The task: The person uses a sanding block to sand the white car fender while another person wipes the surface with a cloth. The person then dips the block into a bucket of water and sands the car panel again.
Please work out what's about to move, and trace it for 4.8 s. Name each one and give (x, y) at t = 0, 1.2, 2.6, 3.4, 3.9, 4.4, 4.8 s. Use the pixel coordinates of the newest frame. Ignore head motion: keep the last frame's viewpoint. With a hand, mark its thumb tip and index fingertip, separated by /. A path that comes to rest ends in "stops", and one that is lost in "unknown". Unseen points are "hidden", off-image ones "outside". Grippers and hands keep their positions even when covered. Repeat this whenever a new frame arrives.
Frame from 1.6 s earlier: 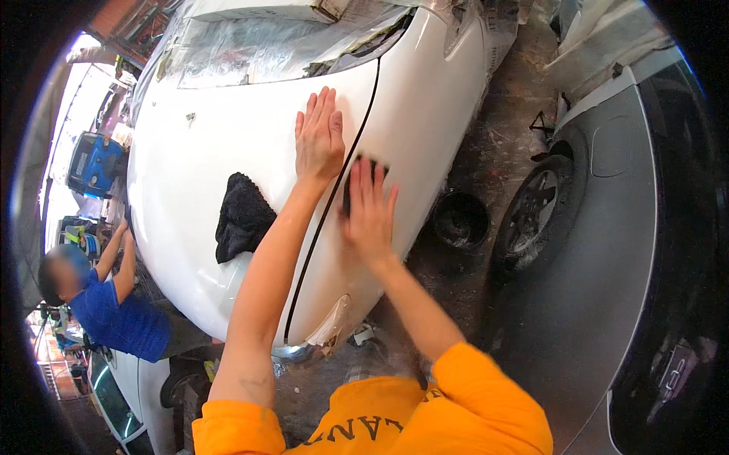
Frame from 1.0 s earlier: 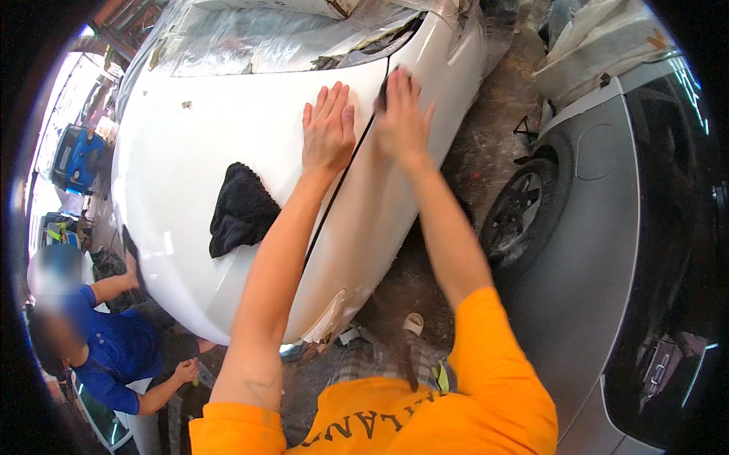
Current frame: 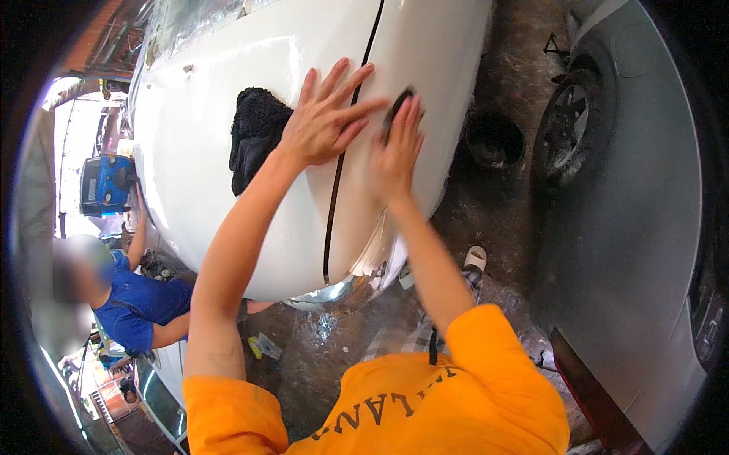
sanding block wrapped in dark sandpaper: (400, 115) (367, 215) (369, 190) (349, 279) (374, 293) (450, 285) (451, 273)
left hand: (361, 115)/(385, 93) (363, 78)/(358, 50) (402, 67)/(392, 32) (403, 69)/(394, 39) (403, 81)/(395, 47) (365, 304)/(358, 273) (380, 175)/(395, 143)
right hand: (372, 132)/(407, 101) (362, 234)/(351, 200) (371, 222)/(362, 181) (365, 279)/(341, 261) (383, 315)/(368, 286) (449, 298)/(451, 280) (446, 282)/(448, 267)

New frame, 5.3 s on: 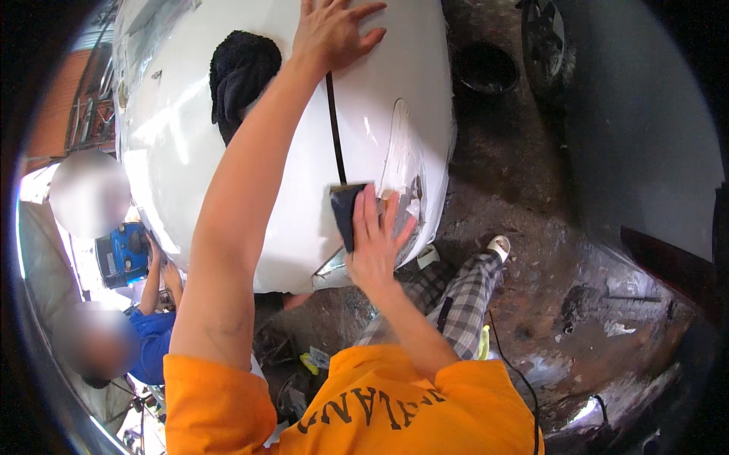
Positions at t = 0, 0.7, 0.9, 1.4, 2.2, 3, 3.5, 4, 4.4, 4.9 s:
sanding block wrapped in dark sandpaper: (351, 214) (360, 170) (352, 221) (357, 169) (387, 196) (367, 226) (370, 191) (354, 231) (359, 190) (348, 207)
right hand: (352, 225)/(366, 180) (348, 194)/(372, 149) (359, 237)/(360, 196) (359, 195)/(353, 147) (390, 219)/(381, 178) (364, 246)/(369, 210) (351, 221)/(378, 182) (342, 252)/(363, 216) (351, 226)/(365, 181) (355, 232)/(359, 186)

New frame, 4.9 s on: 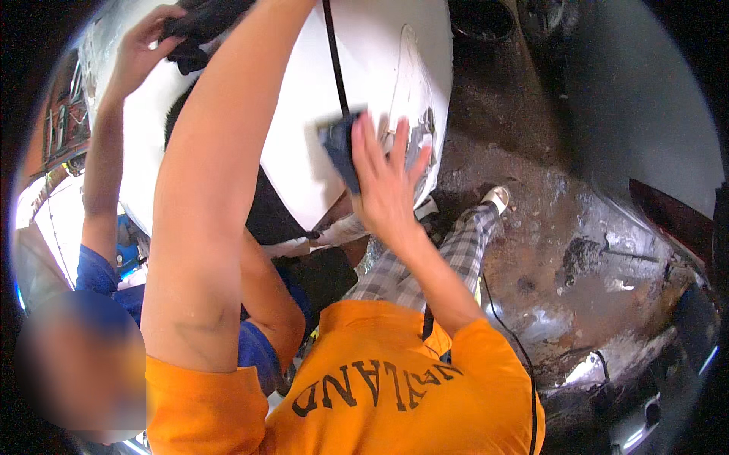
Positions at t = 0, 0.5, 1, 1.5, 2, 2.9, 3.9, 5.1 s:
sanding block wrapped in dark sandpaper: (345, 150) (367, 146) (503, 112) (541, 74) (400, 12) outside outside (420, 36)
right hand: (355, 180)/(359, 125) (353, 180)/(381, 126) (503, 117)/(508, 100) (537, 74)/(542, 73) (382, 26)/outside outside outside (402, 45)/(424, 20)

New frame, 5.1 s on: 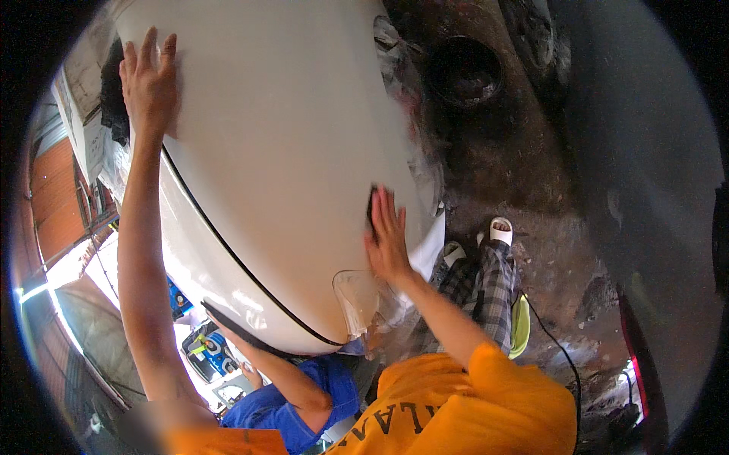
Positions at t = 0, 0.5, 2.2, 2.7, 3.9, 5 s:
sanding block wrapped in dark sandpaper: (376, 212) (375, 184) (386, 256) (388, 252) (413, 244) (477, 267)
left hand: (168, 51)/(167, 25) (164, 48)/(175, 22) (267, 157)/(272, 138) (262, 146)/(267, 127) (255, 138)/(261, 118) (283, 165)/(275, 152)
right hand: (362, 227)/(376, 189) (361, 207)/(373, 167) (376, 277)/(371, 251) (380, 274)/(381, 246) (403, 262)/(415, 237) (464, 277)/(462, 267)

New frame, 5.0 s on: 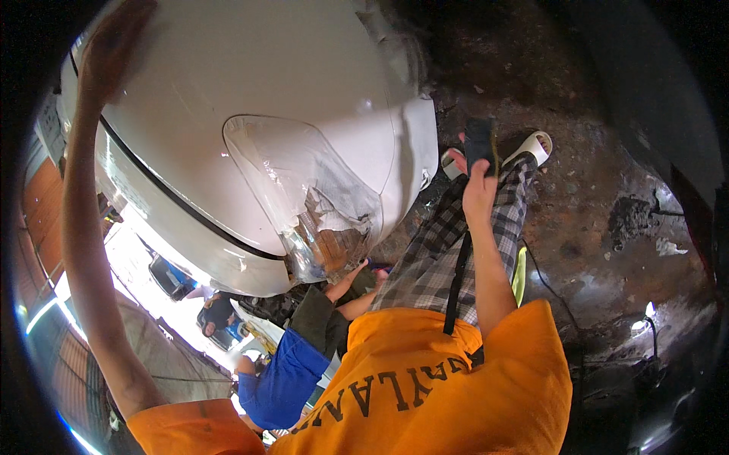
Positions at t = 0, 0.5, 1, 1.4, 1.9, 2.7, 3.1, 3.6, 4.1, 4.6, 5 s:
sanding block wrapped in dark sandpaper: (480, 146) (369, 196) (335, 141) (374, 183) (336, 74) outside outside hidden hidden hidden hidden
right hand: (464, 159)/(459, 148) (370, 215)/(372, 178) (351, 184)/(345, 142) (383, 206)/(370, 169) (326, 101)/(331, 55) outside outside unknown

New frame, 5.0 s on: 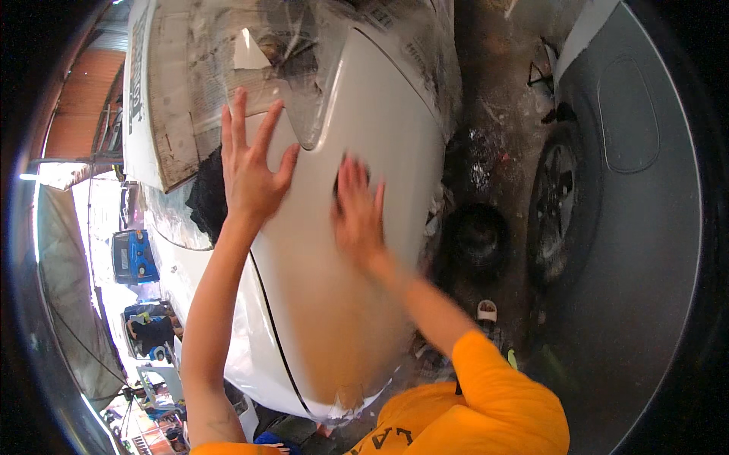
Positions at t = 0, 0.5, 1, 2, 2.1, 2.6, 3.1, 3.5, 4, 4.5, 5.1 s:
sanding block wrapped in dark sandpaper: (351, 184) (420, 256) (525, 304) (390, 403) (405, 405) (443, 419) (474, 299) (521, 256) (398, 94) (354, 86) (357, 246)
left hand: (288, 145)/(281, 101) (295, 139)/(289, 102) (384, 287)/(382, 266) (373, 409)/(370, 402) (386, 412)/(381, 406) (427, 423)/(429, 422) (371, 335)/(348, 313) (299, 163)/(257, 129) (282, 111)/(233, 92) (280, 117)/(229, 99) unknown
right hand: (330, 207)/(345, 166) (434, 252)/(433, 242) (547, 306)/(542, 281) (399, 404)/(401, 393) (418, 405)/(425, 388) (435, 446)/(452, 405) (482, 305)/(488, 282) (521, 257)/(532, 238) (384, 118)/(399, 91) (336, 122)/(356, 86) (346, 243)/(360, 206)

